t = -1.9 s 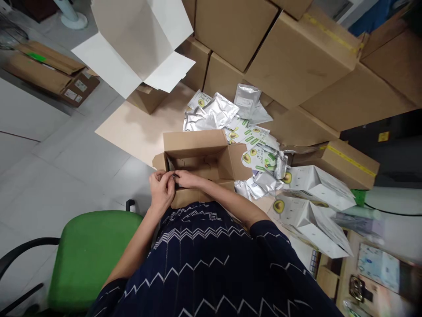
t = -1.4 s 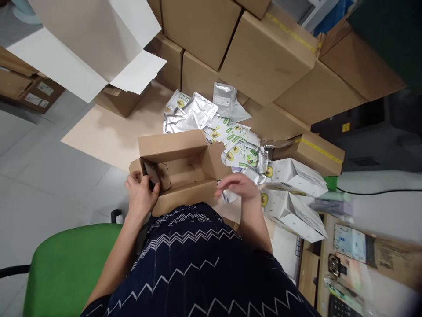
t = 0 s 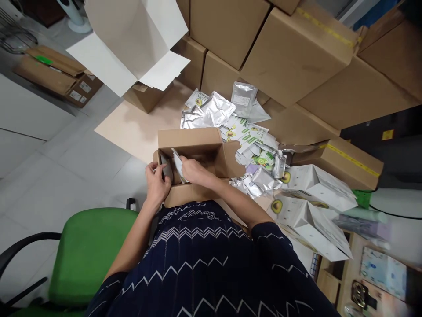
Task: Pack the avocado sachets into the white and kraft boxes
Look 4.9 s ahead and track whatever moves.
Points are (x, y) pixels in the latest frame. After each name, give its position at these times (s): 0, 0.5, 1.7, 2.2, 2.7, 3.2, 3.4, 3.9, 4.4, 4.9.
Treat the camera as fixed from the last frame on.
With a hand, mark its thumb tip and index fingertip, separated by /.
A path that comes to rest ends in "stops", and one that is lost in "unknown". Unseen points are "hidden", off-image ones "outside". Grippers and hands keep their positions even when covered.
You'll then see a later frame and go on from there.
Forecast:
avocado sachet: (178, 165) (166, 163) (167, 166) (166, 165) hidden hidden hidden hidden hidden hidden
avocado sachet: hidden hidden (269, 127) (177, 168) (174, 166) (175, 166) (175, 166) (175, 165) hidden hidden
avocado sachet: hidden hidden hidden hidden hidden (254, 134) (252, 135) (200, 153) (178, 164) (180, 165)
left hand: (166, 177)/(167, 164) (165, 175)/(169, 165) (171, 172)/(168, 165) (171, 173)/(169, 163) (170, 175)/(175, 170) (173, 173)/(174, 170) (175, 174)/(175, 171) (175, 174)/(181, 170) (177, 173)/(183, 167) (178, 174)/(181, 172)
right hand: (182, 167)/(179, 163) (177, 181)/(171, 175) (287, 138)/(276, 132) (173, 163)/(177, 168) (242, 130)/(235, 132) (242, 143)/(239, 144) (257, 137)/(254, 137) (210, 153)/(209, 158) unknown

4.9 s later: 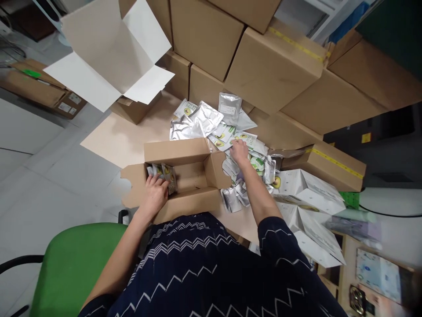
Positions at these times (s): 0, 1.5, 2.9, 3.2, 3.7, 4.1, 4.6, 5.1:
avocado sachet: (243, 141) (172, 176) (173, 177) hidden hidden hidden hidden hidden
avocado sachet: hidden (240, 142) (188, 174) (179, 177) (177, 177) (178, 176) (176, 178) hidden
avocado sachet: hidden hidden (252, 150) (252, 150) (253, 145) (258, 142) (195, 172) (182, 179)
left hand: (166, 187)/(171, 184) (167, 186)/(175, 175) (169, 187)/(175, 181) (174, 186)/(181, 175) (173, 186)/(181, 179) stops
right hand: (233, 147)/(232, 144) (168, 180)/(173, 181) (192, 170)/(193, 174) (176, 179)/(178, 180) (256, 148)/(258, 144) (270, 142)/(268, 144) (202, 169)/(200, 174) (191, 177)/(196, 176)

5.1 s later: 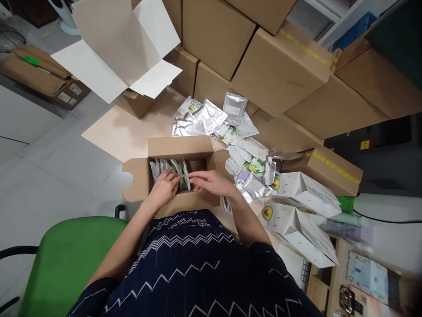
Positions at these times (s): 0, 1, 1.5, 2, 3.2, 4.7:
avocado sachet: (186, 174) (200, 173) (199, 175) (191, 177) hidden hidden
avocado sachet: (251, 147) (267, 148) (227, 162) (218, 164) (191, 171) hidden
avocado sachet: hidden hidden hidden (240, 155) (241, 152) (194, 172)
left hand: (177, 182)/(184, 176) (202, 169)/(207, 161) (209, 162)/(208, 160) (191, 164)/(195, 163) (191, 179)/(194, 178) (191, 183)/(196, 176)
right hand: (195, 173)/(199, 173) (294, 145)/(283, 149) (242, 162)/(236, 163) (227, 165)/(223, 163) (248, 160)/(247, 153) (232, 158)/(226, 162)

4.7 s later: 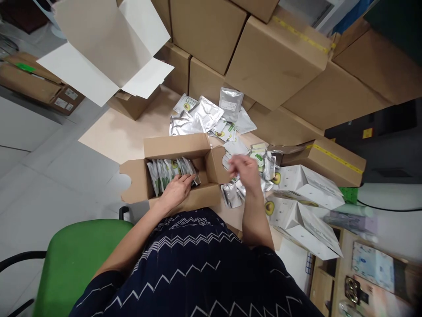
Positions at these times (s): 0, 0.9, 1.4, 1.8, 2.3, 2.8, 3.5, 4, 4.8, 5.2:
avocado sachet: (236, 149) (266, 145) (196, 168) (192, 169) (195, 171) (194, 172) hidden hidden hidden hidden
avocado sachet: hidden hidden (234, 154) (234, 154) (233, 154) (221, 159) (198, 168) stops
avocado sachet: hidden hidden hidden hidden hidden hidden (232, 155) (232, 155) (232, 156) (255, 153)
left hand: (189, 183)/(195, 175) (189, 183)/(194, 176) (189, 182)/(194, 171) (190, 182)/(195, 171) (189, 182)/(195, 172) (189, 182)/(194, 172) (189, 182)/(194, 168) (193, 182)/(198, 171) (193, 183)/(199, 175) (202, 183)/(204, 176)
right hand: (229, 155)/(224, 160) (286, 154)/(276, 151) (196, 172)/(198, 175) (196, 183)/(198, 185) (226, 162)/(230, 154) unknown

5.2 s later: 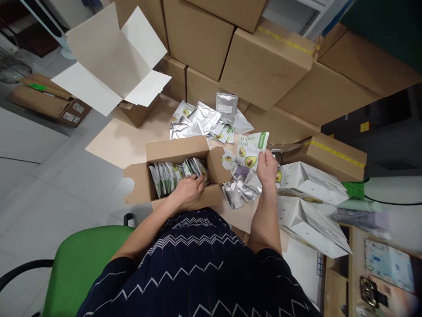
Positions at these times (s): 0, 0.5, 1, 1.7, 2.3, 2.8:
avocado sachet: (251, 151) (243, 152) (203, 165) (199, 171) stops
left hand: (203, 184)/(204, 177) (200, 179)/(197, 182) (199, 179)/(197, 180) (114, 184)/(113, 180) (151, 180)/(147, 170) (146, 201)/(158, 187)
right hand: (261, 152)/(257, 156) (260, 157)/(251, 160) (206, 175)/(206, 166) (235, 158)/(231, 156) (207, 167)/(212, 158) (225, 183)/(208, 176)

